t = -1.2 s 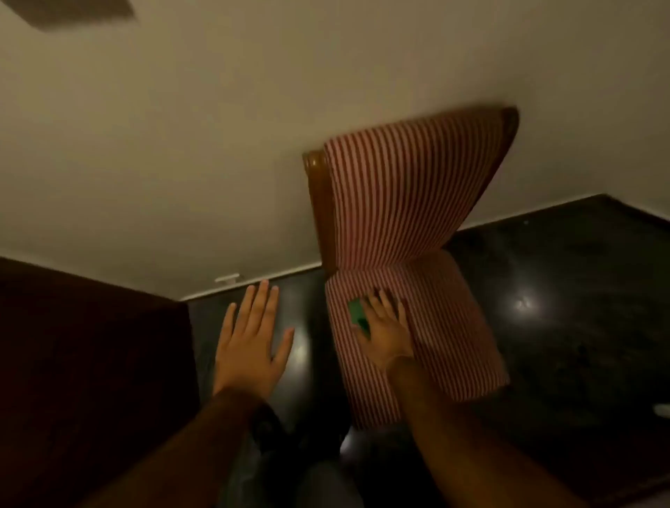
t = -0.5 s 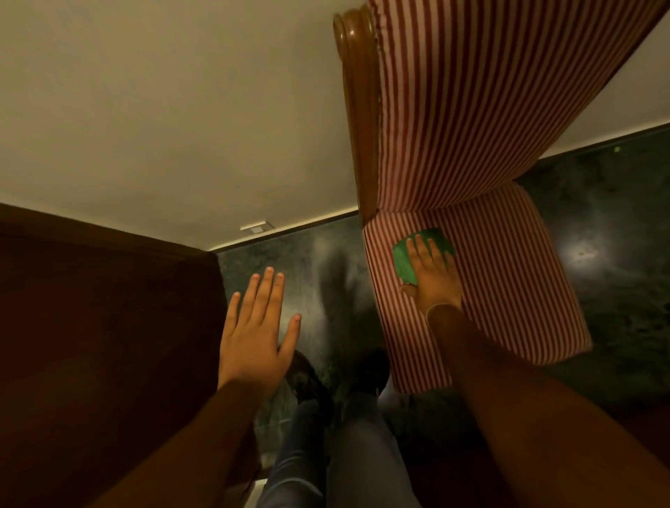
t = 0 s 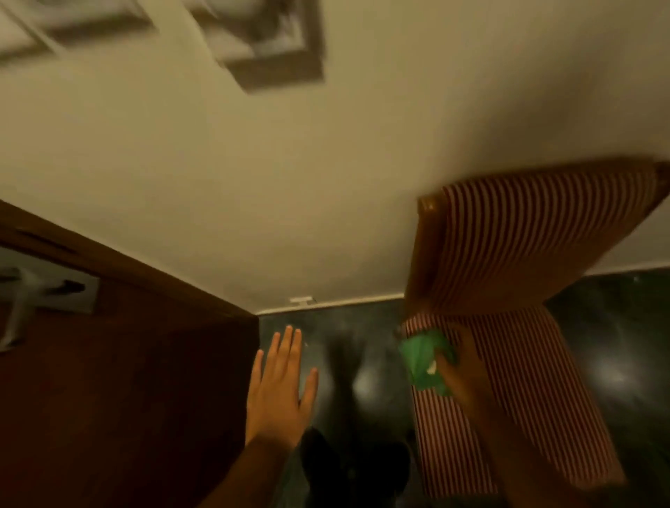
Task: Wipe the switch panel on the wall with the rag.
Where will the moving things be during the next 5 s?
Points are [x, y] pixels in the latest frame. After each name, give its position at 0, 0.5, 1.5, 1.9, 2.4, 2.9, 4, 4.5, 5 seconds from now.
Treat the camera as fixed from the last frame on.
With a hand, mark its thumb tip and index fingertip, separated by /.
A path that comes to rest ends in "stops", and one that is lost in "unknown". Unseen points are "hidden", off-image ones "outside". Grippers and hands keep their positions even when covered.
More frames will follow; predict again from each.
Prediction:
green cloth rag: [428, 360] [198, 248] [46, 2] [58, 25] [35, 21] [25, 7] [73, 40] [95, 24] [96, 8]
left hand: [313, 369]/[295, 330] outside unknown
right hand: [438, 355]/[448, 330] [196, 185]/[250, 213] outside [36, 66]/outside [45, 81]/outside [22, 62]/outside [73, 95]/outside [90, 71]/outside [86, 60]/outside

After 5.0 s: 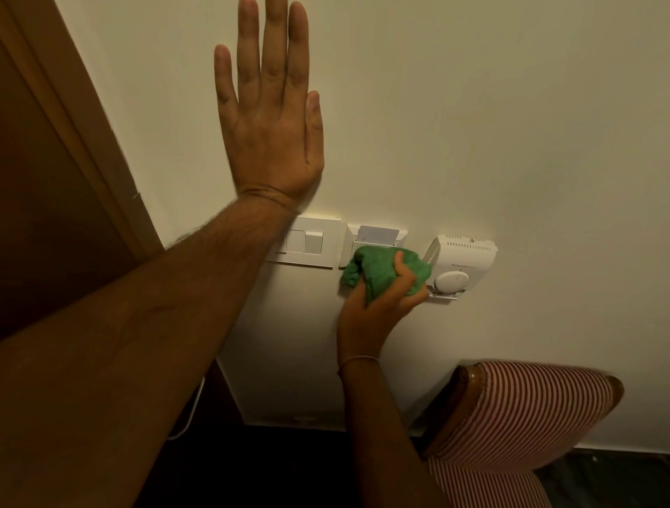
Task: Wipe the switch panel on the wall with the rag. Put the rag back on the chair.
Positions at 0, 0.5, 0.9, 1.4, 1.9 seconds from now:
green cloth rag: [385, 271] [388, 271] [356, 274] [417, 399] outside
left hand: [301, 88]/[272, 21] [298, 89]/[266, 24] [290, 83]/[259, 4] [354, 235]/[322, 182] [414, 506]/[400, 461]
right hand: [364, 285]/[393, 257] [366, 290]/[396, 260] [333, 293]/[362, 258] [398, 421]/[420, 385] outside

